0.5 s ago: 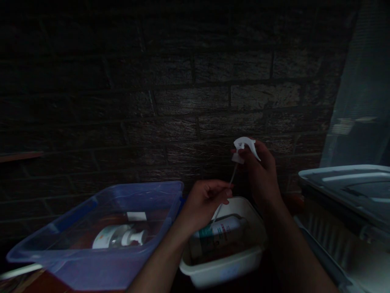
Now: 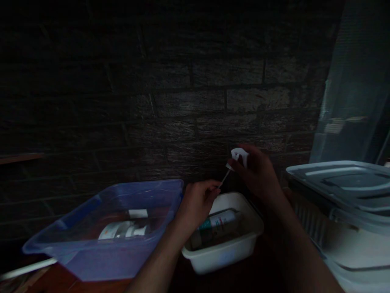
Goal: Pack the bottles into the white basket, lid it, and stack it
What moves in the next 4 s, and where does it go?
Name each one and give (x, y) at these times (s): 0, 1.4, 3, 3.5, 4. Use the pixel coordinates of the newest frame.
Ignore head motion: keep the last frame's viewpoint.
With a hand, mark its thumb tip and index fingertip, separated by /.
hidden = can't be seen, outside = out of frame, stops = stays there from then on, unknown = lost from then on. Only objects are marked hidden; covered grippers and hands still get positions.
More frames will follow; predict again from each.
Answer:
white trigger spray head with tube: (238, 158) (237, 190) hidden hidden hidden
left hand: (219, 190)/(225, 185) (220, 229)/(224, 232) (213, 247)/(226, 258) (220, 231)/(220, 243) (220, 215)/(229, 218)
right hand: (232, 160)/(237, 148) (234, 198)/(235, 192) (230, 205)/(227, 206) (226, 198)/(226, 201) (219, 200)/(219, 203)

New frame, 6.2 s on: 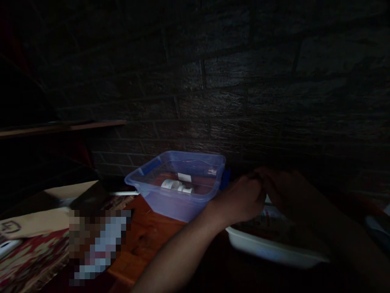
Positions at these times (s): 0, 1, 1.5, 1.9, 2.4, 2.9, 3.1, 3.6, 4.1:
clear foam pump bottle with white label: (175, 186) (175, 186) (177, 187) (176, 185) (182, 156) (228, 118) (254, 136) (268, 139) (273, 137)
left hand: (262, 192)/(270, 196) (180, 179)/(181, 175) (189, 174)/(189, 172) unknown
right hand: (266, 183)/(254, 179) (178, 175)/(181, 172) unknown

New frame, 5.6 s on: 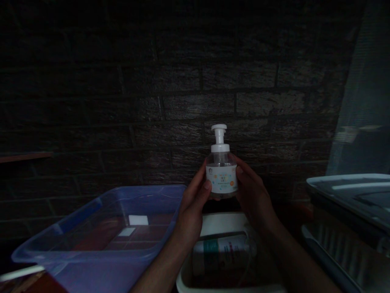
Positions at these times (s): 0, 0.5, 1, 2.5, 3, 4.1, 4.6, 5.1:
clear foam pump bottle with white label: (221, 169) (219, 170) (209, 173) (202, 176) (207, 174) (204, 177) stops
left hand: (210, 179)/(208, 162) (216, 180)/(207, 160) (217, 181)/(207, 163) (200, 174)/(198, 168) (201, 174)/(198, 166) (199, 173)/(201, 167) stops
right hand: (237, 167)/(229, 156) (237, 166)/(228, 157) (225, 179)/(220, 160) (206, 199)/(203, 186) (206, 201)/(208, 185) (203, 208)/(200, 188) (202, 214)/(201, 187) (201, 213)/(199, 188)

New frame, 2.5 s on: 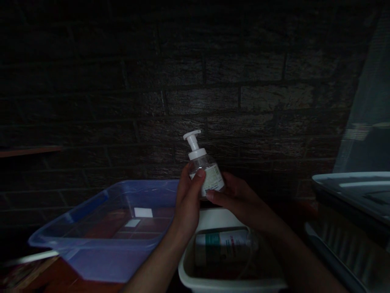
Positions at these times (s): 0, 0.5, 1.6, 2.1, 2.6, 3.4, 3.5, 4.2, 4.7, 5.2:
left hand: (202, 168)/(200, 162) (204, 168)/(201, 160) (202, 167)/(203, 162) (204, 168)/(204, 163) (201, 168)/(201, 164) (202, 167)/(199, 162) (201, 167)/(200, 161) (197, 165)/(197, 161) (194, 165)/(197, 161) (199, 166)/(201, 162)
right hand: (208, 193)/(206, 180) (209, 195)/(210, 179) (205, 201)/(203, 182) (204, 207)/(204, 182) (203, 207)/(202, 182) (201, 211)/(205, 180) (200, 213)/(204, 181) (202, 210)/(207, 182) (203, 204)/(202, 184) (203, 204)/(207, 181)

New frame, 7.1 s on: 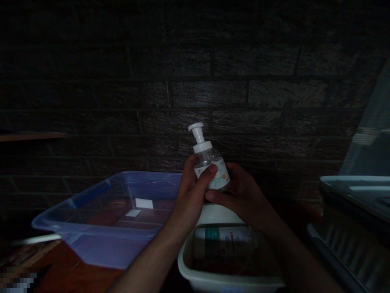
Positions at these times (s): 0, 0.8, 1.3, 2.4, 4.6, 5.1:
clear foam pump bottle with white label: (209, 164) (213, 166) (208, 163) (234, 197) (223, 253) (224, 253)
left hand: (213, 164)/(205, 155) (228, 172)/(217, 159) (218, 165)/(211, 159) (239, 216)/(237, 182) (207, 262)/(240, 251) unknown
right hand: (208, 195)/(215, 170) (213, 192)/(223, 160) (209, 193)/(222, 160) (246, 169)/(243, 161) (252, 270)/(232, 254) (250, 268)/(238, 258)

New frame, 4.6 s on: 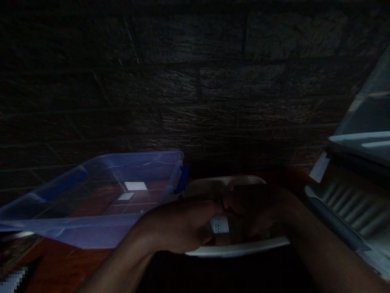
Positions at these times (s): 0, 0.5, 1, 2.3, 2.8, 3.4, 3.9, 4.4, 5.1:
clear foam pump bottle with white label: (223, 223) (223, 222) (221, 223) (223, 221) (223, 221) (229, 222) (229, 217) (224, 217) (229, 217)
right hand: (252, 233)/(231, 222) (250, 232)/(237, 225) (248, 239)/(229, 219) (244, 242)/(234, 225) (244, 241)/(226, 223) (251, 243)/(238, 224) (246, 235)/(230, 221) unknown

